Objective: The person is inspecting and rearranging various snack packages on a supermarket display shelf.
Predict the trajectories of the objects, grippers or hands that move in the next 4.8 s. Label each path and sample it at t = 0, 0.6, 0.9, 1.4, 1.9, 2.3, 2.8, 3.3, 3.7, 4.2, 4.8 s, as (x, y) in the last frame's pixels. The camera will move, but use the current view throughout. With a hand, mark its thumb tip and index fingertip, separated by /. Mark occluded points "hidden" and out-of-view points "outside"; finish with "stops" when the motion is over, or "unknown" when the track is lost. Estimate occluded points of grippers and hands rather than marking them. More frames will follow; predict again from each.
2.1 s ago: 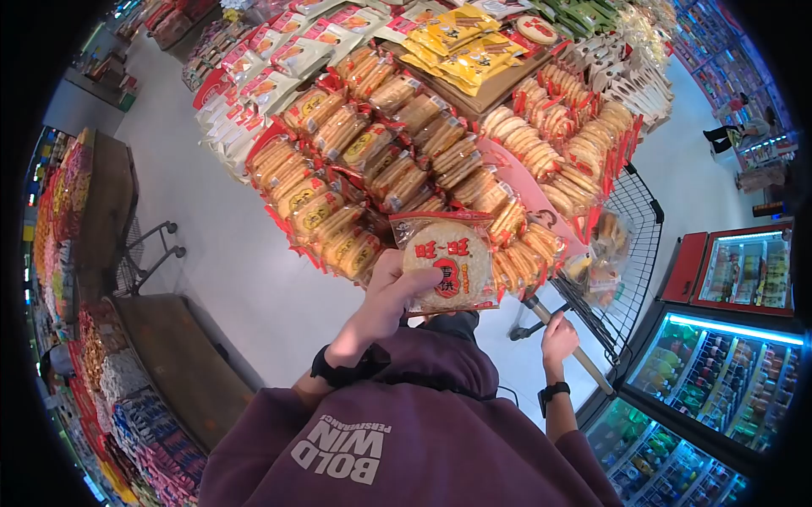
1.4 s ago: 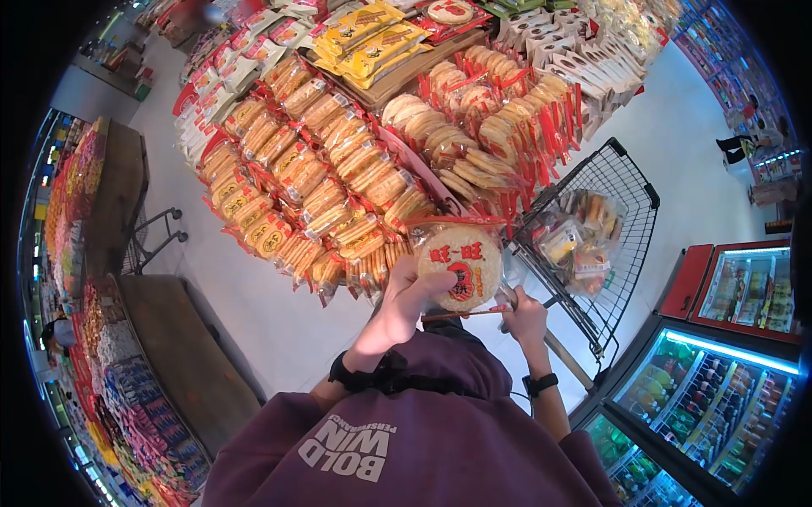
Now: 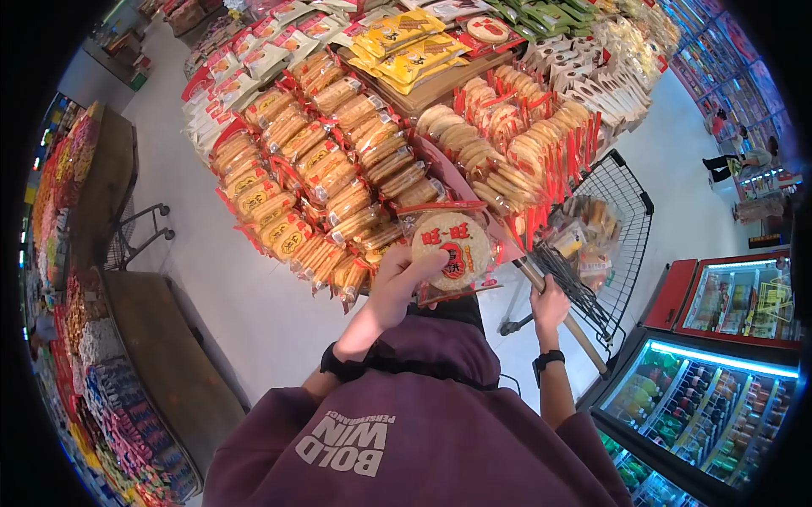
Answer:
round rice cracker pack with red trim: (449, 250) (443, 245) (438, 244) (434, 244) (442, 245) (427, 237) (469, 233) (430, 231) (439, 241) (442, 227) (420, 229)
left hand: (438, 253)/(452, 270) (433, 250)/(448, 263) (429, 244)/(446, 256) (419, 251)/(427, 221) (427, 256)/(418, 227) (427, 248)/(416, 226) (448, 255)/(444, 221) (405, 231)/(409, 219) (441, 257)/(429, 228) (416, 227)/(419, 211) (400, 240)/(432, 227)
right hand: (536, 283)/(545, 285) (543, 289)/(543, 282) (559, 249)/(549, 244) (454, 263)/(454, 235) (448, 261)/(463, 227) (441, 259)/(467, 217) (480, 238)/(479, 216) (466, 234)/(448, 246) (459, 230)/(438, 211) (472, 231)/(471, 207) (412, 264)/(444, 205)

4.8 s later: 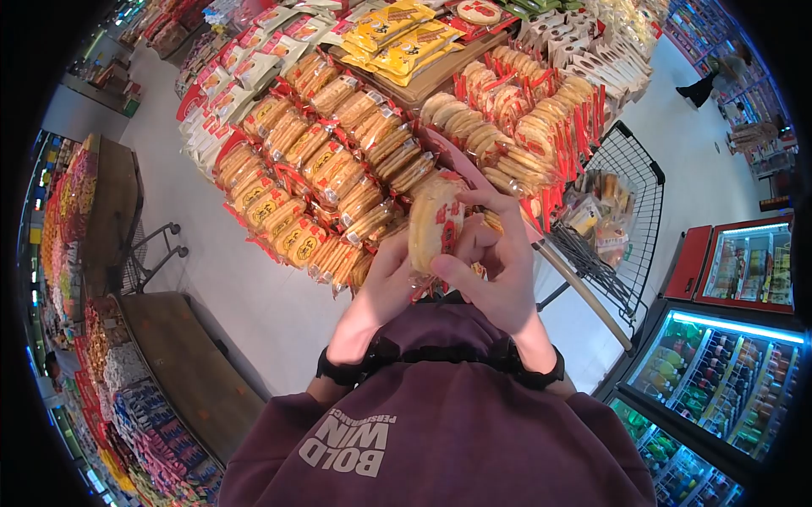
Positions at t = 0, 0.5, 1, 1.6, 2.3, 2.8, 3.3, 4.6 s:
round rice cracker pack with red trim: (436, 224) (449, 225) (449, 213) (539, 145) (522, 149) (517, 152) (524, 156) (524, 156)
left hand: (416, 237)/(448, 220) (418, 215)/(449, 222) (443, 229)/(442, 216) (523, 222)/(532, 176) (538, 199)/(542, 160) (527, 188)/(527, 159) (530, 197)/(534, 159) (494, 188)/(485, 152)
right hand: (432, 261)/(458, 197) (467, 237)/(476, 231) (467, 248)/(496, 196) (568, 167)/(587, 155) (556, 158)/(552, 139) (548, 157)/(537, 137) (581, 200)/(588, 183) (571, 257)/(571, 266)

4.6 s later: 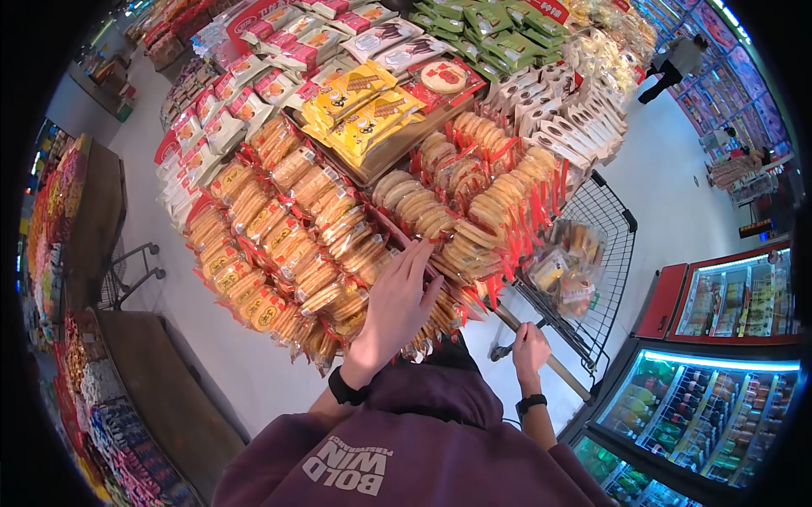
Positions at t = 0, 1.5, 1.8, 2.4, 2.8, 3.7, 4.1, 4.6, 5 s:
round rice cracker pack with red trim: (444, 77) (444, 77) (444, 77) (437, 78) (462, 50) (410, 282) (393, 310) (379, 319) (386, 314)
black wire shopping cart: (571, 275) (586, 254) (582, 259) stops
left hand: (436, 279)/(428, 244) (500, 259)/(478, 218) (475, 254)/(457, 223) (479, 293)/(474, 262) (443, 298)/(439, 269) (393, 292)/(394, 280) (374, 321)/(378, 292) (380, 336)/(363, 290) (361, 331)/(394, 301)
right hand: (525, 324)/(525, 332) (552, 284)/(551, 284) (602, 181)/(604, 172) (450, 103)/(434, 78) (482, 57)/(472, 33) (423, 297)/(421, 276) (411, 314)/(405, 293) (417, 328)/(398, 317) (396, 363)/(386, 352)

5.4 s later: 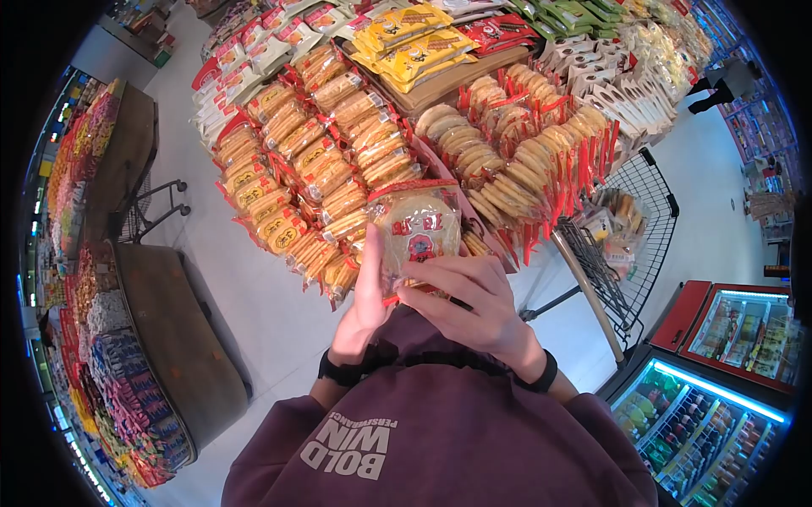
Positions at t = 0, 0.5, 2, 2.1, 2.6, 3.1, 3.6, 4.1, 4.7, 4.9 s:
round rice cracker pack with red trim: (419, 236) (422, 238) (443, 238) (446, 239) (578, 132) (474, 159) (492, 74) (466, 70) (448, 93) (437, 110)
left hand: (358, 226)/(436, 219) (359, 234)/(431, 217) (430, 255)/(412, 245) (434, 256)/(417, 241) (437, 222)/(441, 214) (462, 181)/(461, 179) (470, 133)/(446, 115) (470, 132)/(441, 112) (473, 151)/(445, 128) (476, 154)/(445, 127)
right hand: (430, 306)/(410, 290) (434, 311)/(414, 294) (445, 259)/(461, 227) (445, 260)/(464, 226) (578, 154)/(597, 128) (517, 229)/(501, 172) (514, 76)/(499, 61) (475, 66)/(466, 48) (455, 95)/(454, 80) (458, 110)/(461, 102)

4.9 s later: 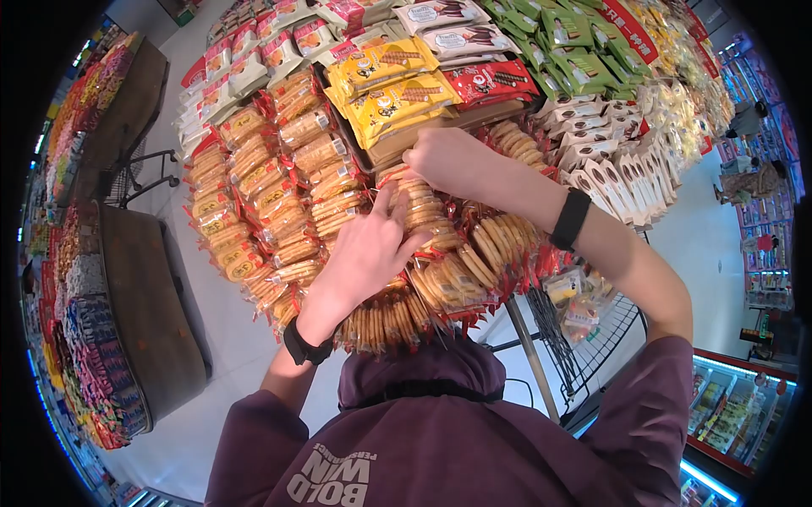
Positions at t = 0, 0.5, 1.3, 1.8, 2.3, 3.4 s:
left hand: (424, 235)/(400, 196) (423, 244)/(403, 201) (402, 277)/(404, 246) (392, 286)/(388, 257) (381, 297)/(373, 257) (389, 305)/(389, 276)
right hand: (421, 175)/(427, 166) (406, 176)/(408, 171) outside unknown

